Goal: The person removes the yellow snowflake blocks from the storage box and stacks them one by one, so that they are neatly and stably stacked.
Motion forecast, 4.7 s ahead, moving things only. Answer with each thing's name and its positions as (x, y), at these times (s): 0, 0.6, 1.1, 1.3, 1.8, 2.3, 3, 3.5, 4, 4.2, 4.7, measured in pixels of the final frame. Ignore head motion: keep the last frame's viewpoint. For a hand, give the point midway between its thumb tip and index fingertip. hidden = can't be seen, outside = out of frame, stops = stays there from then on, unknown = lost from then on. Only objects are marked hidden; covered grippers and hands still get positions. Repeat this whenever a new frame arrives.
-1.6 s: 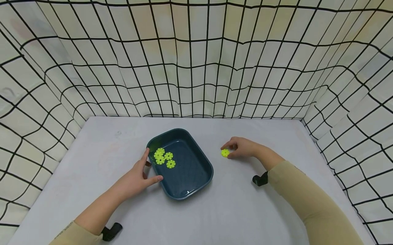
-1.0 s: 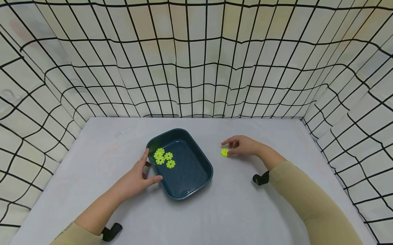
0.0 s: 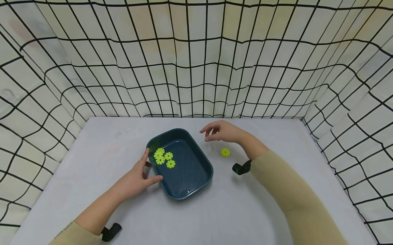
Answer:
yellow snowflake block: (171, 164) (171, 164) (171, 164) (171, 164) (170, 164) (171, 164) (175, 164) (176, 165) (177, 159) (178, 153) (194, 139)
right hand: (195, 137) (166, 143) (161, 157) (161, 161) (163, 165) (164, 165) (168, 164) (167, 162) (167, 155) (169, 150) (186, 136)

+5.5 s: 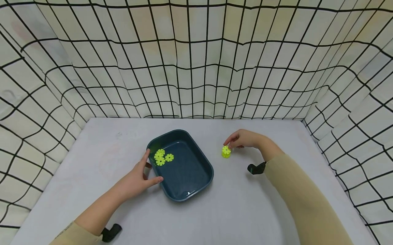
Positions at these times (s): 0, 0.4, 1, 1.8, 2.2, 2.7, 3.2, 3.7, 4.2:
right hand: (218, 146) (218, 149) (218, 148) (216, 152) (216, 154) (217, 154) (217, 151) (212, 144) (199, 139)

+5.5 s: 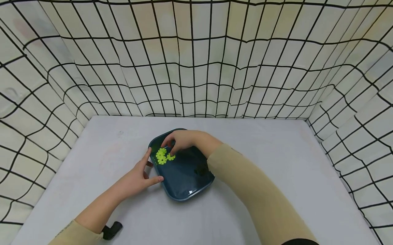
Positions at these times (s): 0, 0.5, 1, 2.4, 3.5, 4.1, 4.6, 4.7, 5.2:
yellow snowflake block: (171, 157) (168, 156) (170, 159) (174, 160) (185, 145) (208, 135) (227, 145) (228, 148) (229, 151)
right hand: (159, 151) (158, 154) (161, 158) (166, 158) (176, 141) (200, 131) (218, 141) (220, 143) (221, 147)

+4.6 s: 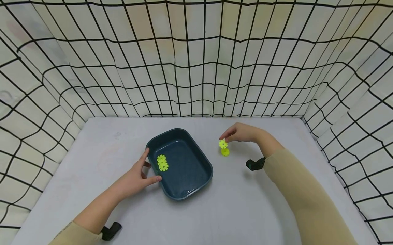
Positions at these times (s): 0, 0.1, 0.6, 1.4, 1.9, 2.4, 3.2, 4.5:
right hand: (215, 140) (217, 142) (219, 146) (218, 146) (217, 148) (216, 152) (216, 153) (206, 140)

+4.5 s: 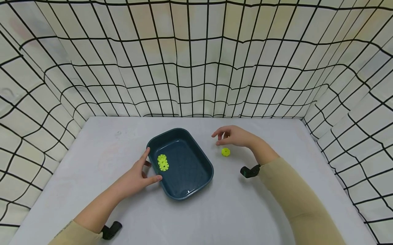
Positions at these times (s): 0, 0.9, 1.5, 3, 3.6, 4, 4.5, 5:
yellow snowflake block: (164, 166) (164, 166) (164, 166) (166, 166) (171, 166) (172, 164) (176, 156) (187, 145)
right hand: (207, 140) (164, 141) (157, 156) (159, 166) (162, 164) (163, 161) (167, 152) (179, 141)

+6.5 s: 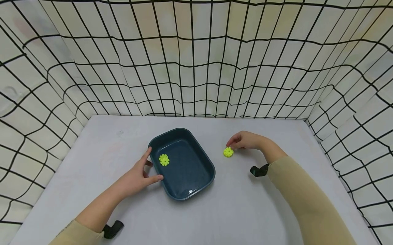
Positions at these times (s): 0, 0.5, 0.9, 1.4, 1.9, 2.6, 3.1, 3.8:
right hand: (221, 147) (220, 147) (220, 149) (219, 152) (219, 153) (220, 148) (215, 142) (194, 136)

